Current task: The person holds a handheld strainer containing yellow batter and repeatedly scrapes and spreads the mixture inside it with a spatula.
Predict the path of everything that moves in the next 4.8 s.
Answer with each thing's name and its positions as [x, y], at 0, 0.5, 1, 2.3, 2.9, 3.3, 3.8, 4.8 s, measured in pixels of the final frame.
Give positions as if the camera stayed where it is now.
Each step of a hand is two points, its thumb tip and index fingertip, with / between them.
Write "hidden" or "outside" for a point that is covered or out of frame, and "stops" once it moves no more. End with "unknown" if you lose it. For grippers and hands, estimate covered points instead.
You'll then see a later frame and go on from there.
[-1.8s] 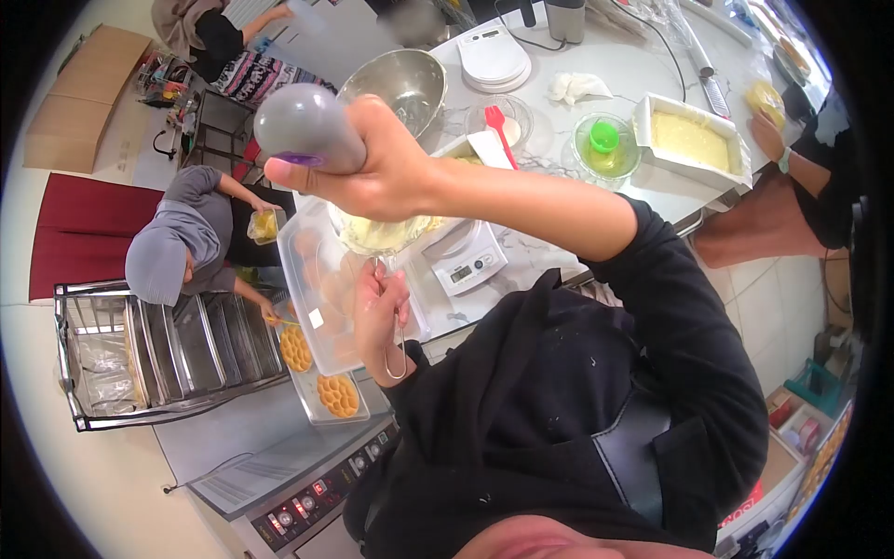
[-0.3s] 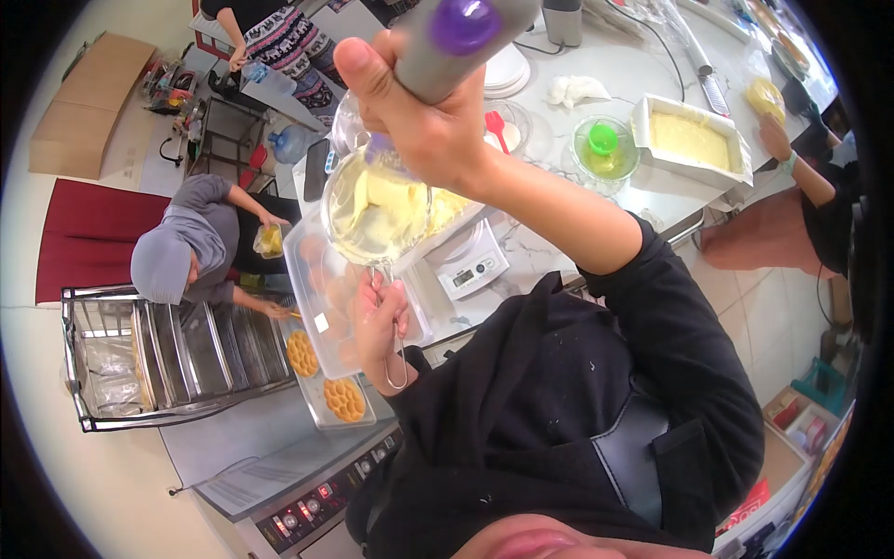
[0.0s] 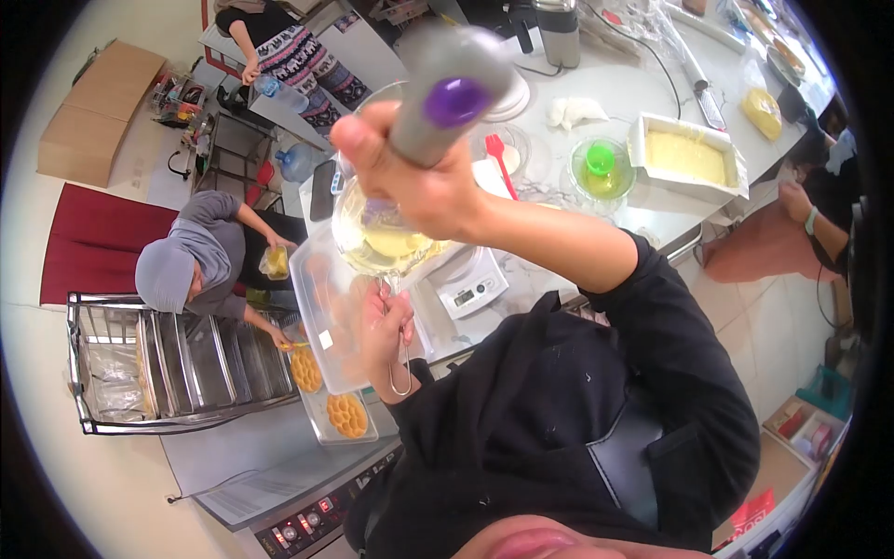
purple spatula with gray handle: [419, 137] [441, 129] [449, 203] [421, 163] [396, 185] [421, 211] [453, 187] [442, 185]
left hand: [407, 292]/[393, 293] [411, 296]/[397, 292] [419, 291]/[405, 293] [418, 293]/[405, 292] [410, 294]/[395, 295] [414, 290]/[400, 291] [423, 287]/[412, 282] [413, 297]/[400, 297]
right hand: [339, 135]/[378, 173] [381, 121]/[414, 151] [442, 182]/[456, 203] [357, 158]/[404, 195] [311, 202]/[364, 214] [355, 201]/[388, 227] [422, 159]/[433, 191] [407, 154]/[428, 193]

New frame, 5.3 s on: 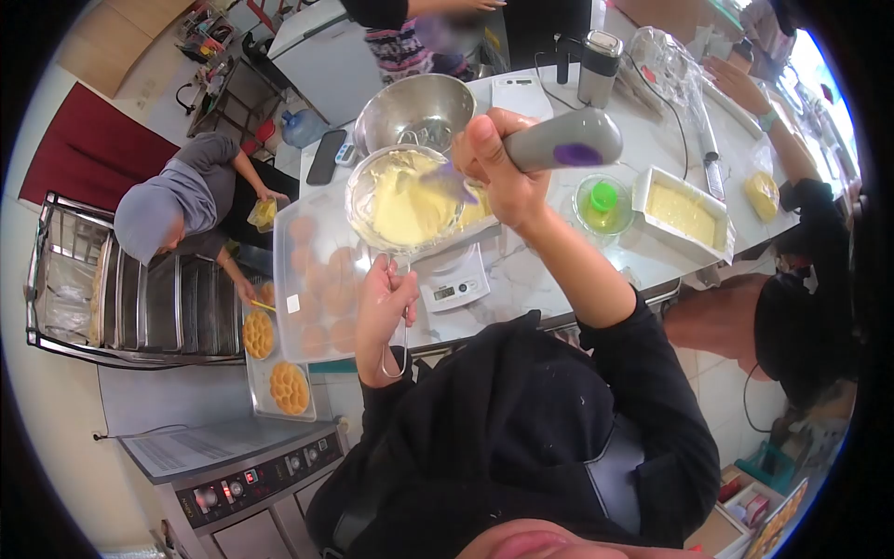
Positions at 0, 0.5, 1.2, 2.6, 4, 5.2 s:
purple spatula with gray handle: [506, 154] [494, 142] [503, 180] [500, 190] [493, 246] [506, 274]
right hand: [477, 120]/[485, 165] [456, 115]/[474, 151] [454, 179]/[472, 201] [445, 177]/[476, 198] [444, 248]/[476, 250] [440, 276]/[462, 276]

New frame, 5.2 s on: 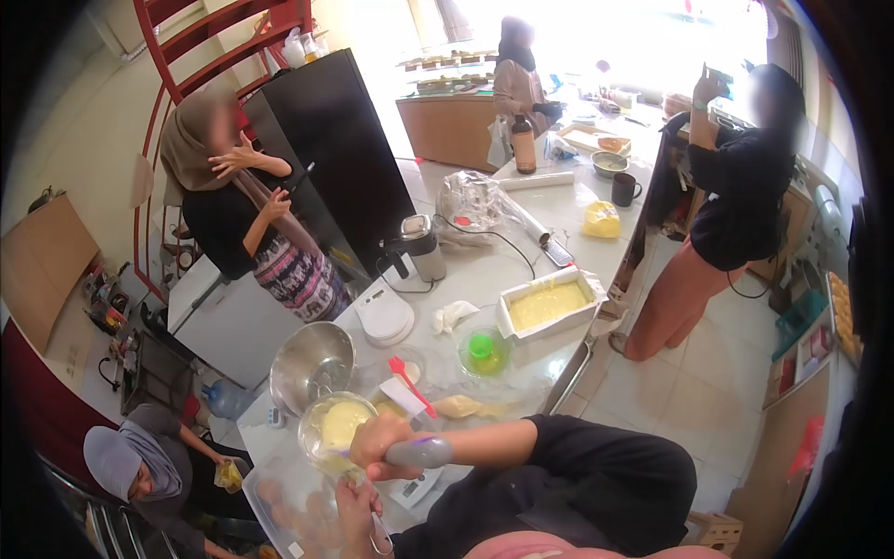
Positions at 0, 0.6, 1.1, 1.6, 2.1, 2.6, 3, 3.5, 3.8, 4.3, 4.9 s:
metal strainer with wire handle: [334, 433] [335, 436] [337, 439] [343, 422] [340, 422] [339, 432] [343, 437] [331, 444] [329, 446] [336, 449] [334, 451]
purple spatula with gray handle: [402, 453] [383, 453] [365, 426] [358, 449] [386, 420] [379, 406] [378, 417] [366, 403] [358, 403] [341, 407] [313, 391]
left hand: [368, 482]/[355, 485] [372, 485]/[360, 487] [371, 483]/[357, 486] [376, 480]/[362, 481] [377, 477]/[364, 480] [379, 478]/[365, 464] [372, 476]/[364, 476] [363, 487]/[352, 491] stops
right hand: [364, 473]/[381, 467] [340, 472]/[363, 466] [329, 438]/[356, 438] [323, 453]/[353, 449] [347, 431]/[370, 432] [348, 431]/[354, 425] [356, 405]/[373, 412] [339, 395]/[357, 411] [334, 394]/[356, 414] [304, 437]/[323, 428] [287, 422]/[301, 422]

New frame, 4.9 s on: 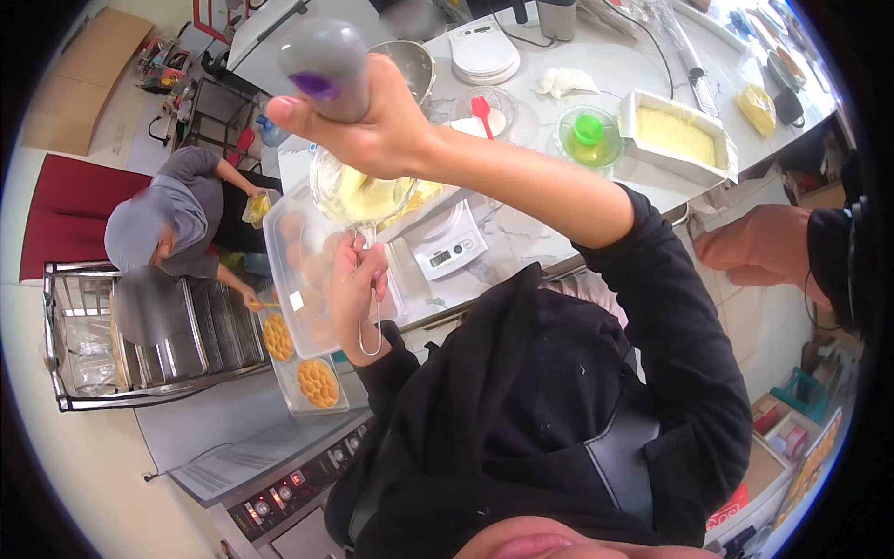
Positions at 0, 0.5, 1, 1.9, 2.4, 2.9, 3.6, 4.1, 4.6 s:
metal strainer with wire handle: [363, 191] [392, 152] [375, 193] [389, 163] [393, 174] [382, 172] stops
purple spatula with gray handle: [337, 87] [317, 168] [345, 92] [426, 137] [472, 61] [449, 64] [417, 55] [467, 88] [417, 101]
left hand: [382, 245]/[365, 247] [386, 242]/[371, 243] [391, 242]/[376, 240] [407, 237]/[388, 236] [400, 240]/[391, 236] [398, 238]/[390, 234] [394, 239]/[384, 236] [407, 240]/[392, 242] [403, 238]/[386, 241]
right hand: [274, 136]/[304, 137] [293, 202]/[309, 191] [293, 133]/[325, 131] [364, 110]/[402, 139] [420, 64]/[431, 59] [421, 38]/[438, 79] [384, 58]/[407, 87] [462, 33]/[460, 81] [351, 93]/[396, 125]

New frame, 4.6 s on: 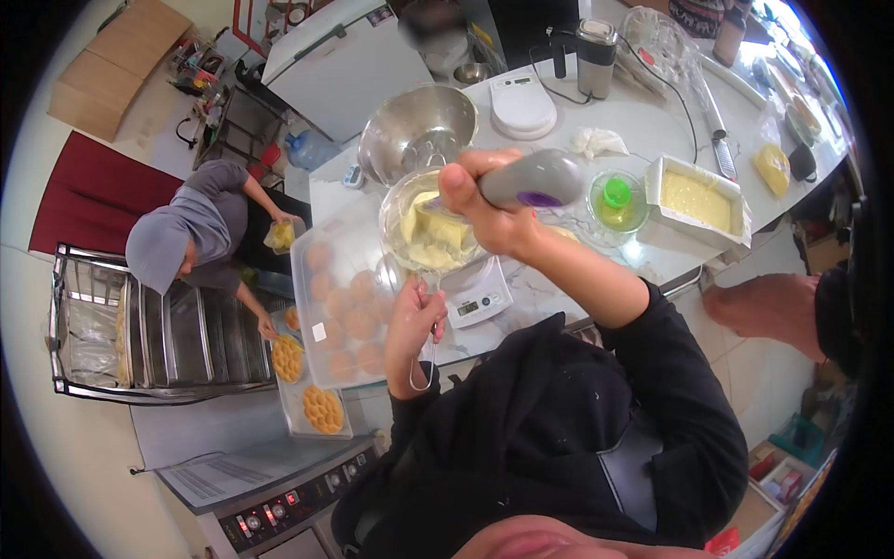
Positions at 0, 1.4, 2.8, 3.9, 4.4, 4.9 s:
metal strainer with wire handle: [429, 232] [422, 226] [399, 253] [403, 249] [413, 251] [437, 192]
purple spatula with gray handle: [496, 187] [525, 140] [347, 142] [377, 145] [414, 170] [451, 135]
left hand: [444, 293]/[427, 294] [427, 297]/[410, 299] [405, 300]/[389, 302] [407, 303]/[391, 303] [413, 296]/[397, 295] [418, 294]/[401, 292]
right hand: [439, 172]/[470, 203] [477, 114]/[487, 156] [318, 169]/[333, 186] [355, 170]/[375, 171] [382, 215]/[409, 220] [407, 180]/[422, 222]

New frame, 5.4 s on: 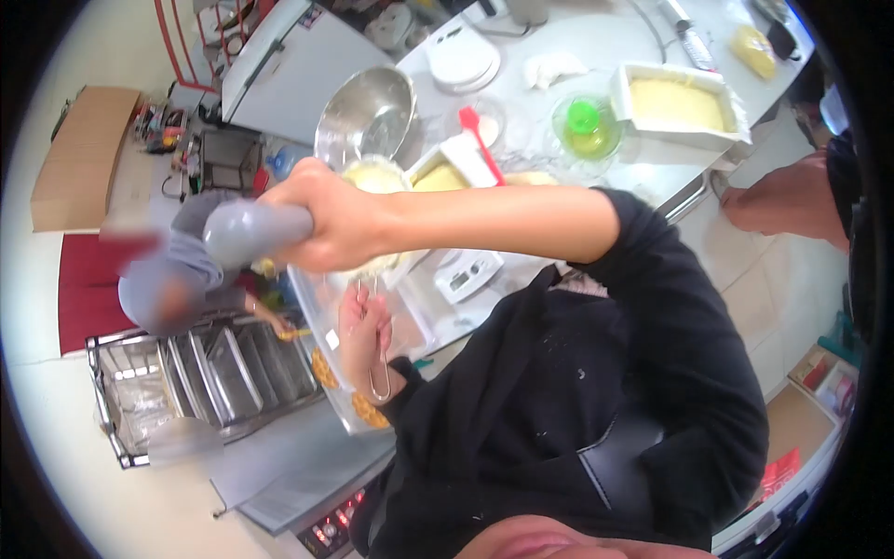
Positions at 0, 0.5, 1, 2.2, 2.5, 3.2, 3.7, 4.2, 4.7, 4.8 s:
metal strainer with wire handle: [372, 184] [374, 237] [371, 232] [402, 237] [357, 228] [349, 250] [361, 235] [370, 236] [366, 224] [367, 220]
purple spatula with gray handle: [279, 228] [296, 229] [322, 184] [358, 236] [313, 215] [318, 265] [330, 246] [343, 202] [389, 217] [385, 244]
left hand: [380, 296]/[370, 285] [389, 292]/[376, 294] [388, 289]/[372, 294] [398, 292]/[394, 294] [385, 287]/[372, 288] [382, 296]/[372, 297] [385, 296]/[380, 277] [395, 299]/[383, 300] [395, 289]/[385, 289] [392, 284]/[383, 284]
right hand: [261, 248]/[274, 248] [284, 242]/[270, 245] [262, 209]/[317, 206] [321, 268]/[326, 249] [268, 215]/[321, 226] [262, 302]/[295, 280] [266, 260]/[323, 260] [286, 222]/[336, 219] [338, 232]/[384, 223] [341, 256]/[386, 251]

